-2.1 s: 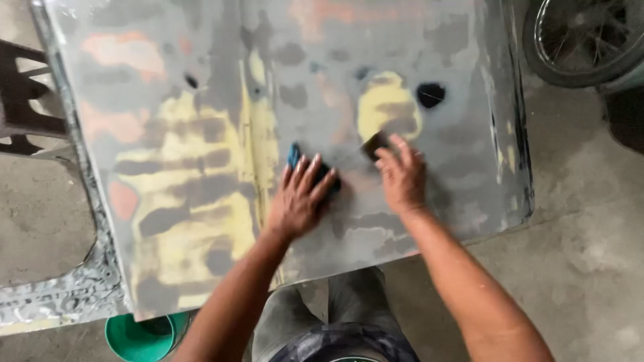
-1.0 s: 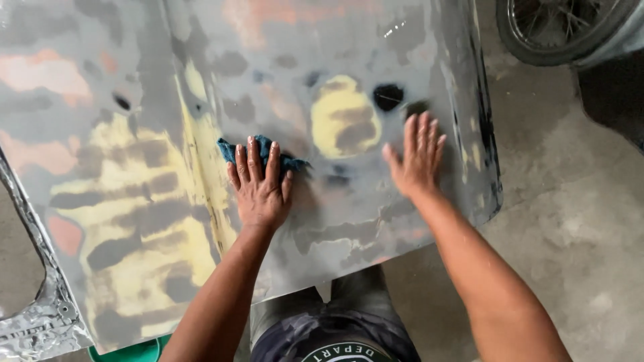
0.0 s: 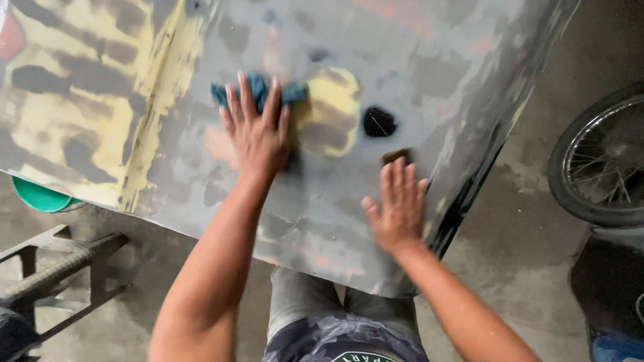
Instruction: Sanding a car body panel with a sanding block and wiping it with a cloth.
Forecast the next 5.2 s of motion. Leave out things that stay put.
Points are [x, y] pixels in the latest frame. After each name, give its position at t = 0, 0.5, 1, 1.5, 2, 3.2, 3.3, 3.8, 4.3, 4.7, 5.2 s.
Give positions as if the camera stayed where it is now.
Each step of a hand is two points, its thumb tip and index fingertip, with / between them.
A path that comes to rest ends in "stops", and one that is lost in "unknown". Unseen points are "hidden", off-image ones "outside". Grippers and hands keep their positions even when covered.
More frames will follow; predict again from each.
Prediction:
blue cloth: [257, 97] [244, 132] [235, 65] [232, 47] stops
dark sanding block: [399, 169] [441, 99] [415, 109] [428, 50] [432, 53] [295, 34] [282, 101] [354, 110] [445, 13] [378, 83] [390, 77]
left hand: [287, 111]/[275, 81] [267, 153]/[258, 121] [253, 92]/[245, 50] [255, 78]/[243, 35] stops
right hand: [364, 201]/[385, 167] [387, 128]/[422, 95] [362, 136]/[397, 105] [378, 75]/[419, 42] [388, 84]/[426, 48] [275, 83]/[286, 40] [276, 135]/[272, 104] [372, 112]/[377, 91] [387, 42]/[434, 9] [348, 136]/[366, 90] [356, 125]/[376, 84]

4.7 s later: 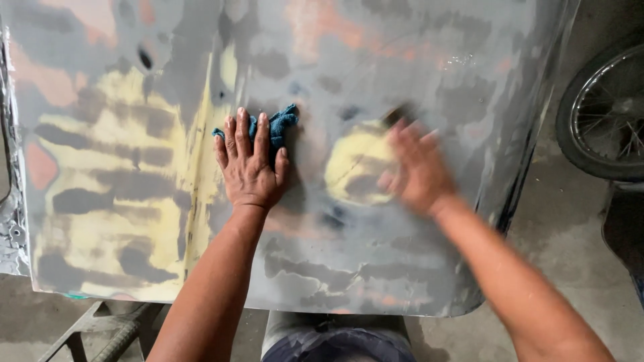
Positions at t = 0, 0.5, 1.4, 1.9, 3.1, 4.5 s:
dark sanding block: [402, 124] [413, 116] [322, 184] [326, 176] [366, 155] [299, 242]
right hand: [382, 177]/[393, 134] [388, 167]/[401, 126] [316, 232]/[318, 186] [322, 225]/[320, 181] [364, 197]/[365, 155] [313, 285]/[295, 250]

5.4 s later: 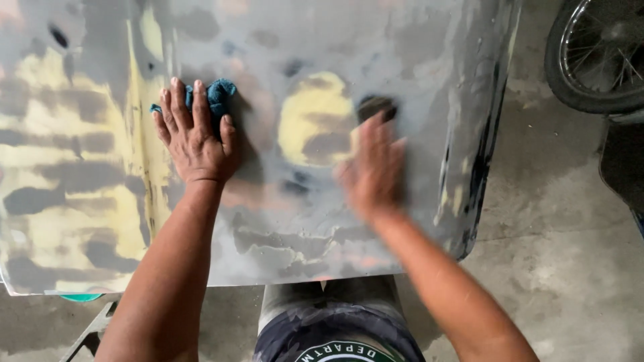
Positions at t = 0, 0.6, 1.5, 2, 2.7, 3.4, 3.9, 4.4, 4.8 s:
blue cloth: [198, 101] [360, 201] [213, 225] [387, 238] [209, 226] [212, 226] [210, 221] [207, 218] [269, 175]
dark sanding block: [376, 117] [431, 152] [437, 153] [437, 153] [432, 161] [412, 189] [429, 150] [411, 160] [360, 192]
left hand: [226, 120]/[197, 82] [365, 225]/[372, 193] [244, 227]/[226, 204] [401, 270]/[415, 244] [237, 221]/[211, 201] [240, 222]/[214, 201] [237, 218]/[211, 196] [237, 215]/[210, 192] [292, 196]/[287, 165]
right hand: [341, 164]/[367, 124] [409, 185]/[423, 152] [413, 182]/[429, 150] [413, 182]/[428, 151] [404, 189]/[424, 159] [392, 213]/[399, 184] [402, 177]/[419, 148] [392, 188]/[407, 158] [362, 227]/[356, 193]

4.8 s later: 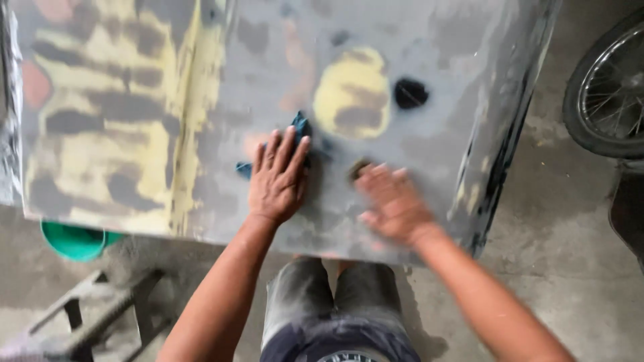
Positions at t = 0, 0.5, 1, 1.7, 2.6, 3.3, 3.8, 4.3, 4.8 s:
blue cloth: [282, 147] [254, 89] [257, 89] [261, 86] [269, 60] [271, 55] stops
dark sanding block: [366, 177] [351, 194] [395, 136] [378, 205] [406, 54] [469, 11] [470, 74] [443, 190] [406, 151]
left hand: [300, 171]/[300, 138] [287, 113]/[280, 70] [289, 114]/[283, 71] [294, 110]/[283, 69] [302, 81]/[290, 35] [302, 81]/[289, 34] [302, 75]/[291, 32] stops
right hand: [365, 212]/[362, 176] [344, 226]/[351, 189] [371, 174]/[389, 133] [377, 242]/[377, 201] [393, 87]/[403, 44] [432, 44]/[471, 2] [441, 100]/[473, 61] [416, 207]/[443, 174] [384, 190]/[395, 147]

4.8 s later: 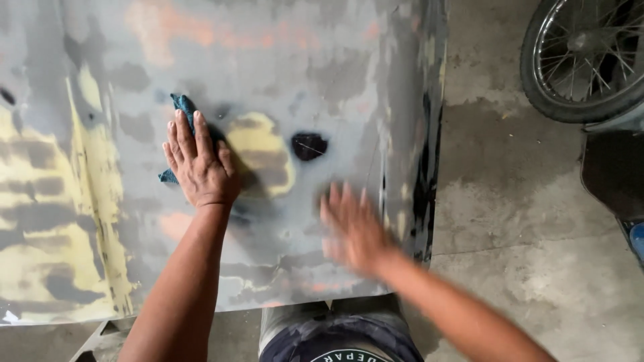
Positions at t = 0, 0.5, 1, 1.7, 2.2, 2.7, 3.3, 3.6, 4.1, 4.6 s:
blue cloth: [183, 139] [180, 139] [199, 104] [314, 180] [327, 260] [145, 213] [157, 263] [170, 258] [197, 247] [197, 255]
dark sanding block: [337, 205] [327, 60] [381, 193] [420, 207] [394, 204] [233, 273] [259, 279] [368, 269] [396, 263] [347, 251]
left hand: [222, 150]/[197, 113] [218, 150]/[192, 114] [240, 117]/[218, 80] [322, 208]/[340, 184] [331, 295]/[354, 272] [176, 212]/[148, 187] [194, 266]/[172, 241] [201, 249]/[169, 231] [230, 248]/[206, 226] [229, 251]/[204, 230]
right hand: [323, 246]/[324, 207] [304, 113]/[317, 61] [355, 222]/[374, 183] [402, 221]/[415, 197] [379, 227]/[397, 195] [239, 300]/[236, 265] [253, 315]/[255, 279] [339, 287]/[367, 260] [373, 282]/[400, 254] [333, 272]/[340, 242]

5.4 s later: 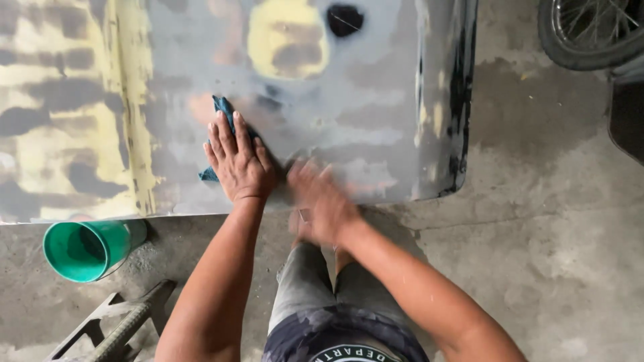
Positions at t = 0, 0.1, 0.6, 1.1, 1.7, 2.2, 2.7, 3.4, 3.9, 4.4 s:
blue cloth: [222, 138] [221, 135] [221, 133] [223, 136] [222, 133] [221, 131] [223, 133] [227, 134] [319, 162] [317, 174]
dark sanding block: [302, 171] [300, 184] [310, 164] [334, 133] [389, 54] [366, 10] [283, 29] [362, 142] [394, 157] [350, 200]
left hand: [258, 142]/[235, 112] [257, 141]/[235, 111] [256, 138]/[235, 108] [258, 139]/[235, 109] [260, 141]/[239, 110] [262, 141]/[242, 110] [262, 140]/[242, 112] [268, 141]/[245, 110] [315, 202]/[308, 162] [338, 231]/[308, 191]
right hand: [307, 209]/[301, 173] [311, 223]/[302, 184] [318, 205]/[305, 167] [333, 177]/[323, 134] [365, 79]/[385, 41] [337, 43]/[362, 4] [274, 77]/[275, 33] [351, 168]/[352, 137] [383, 165]/[419, 136] [353, 192]/[355, 175]

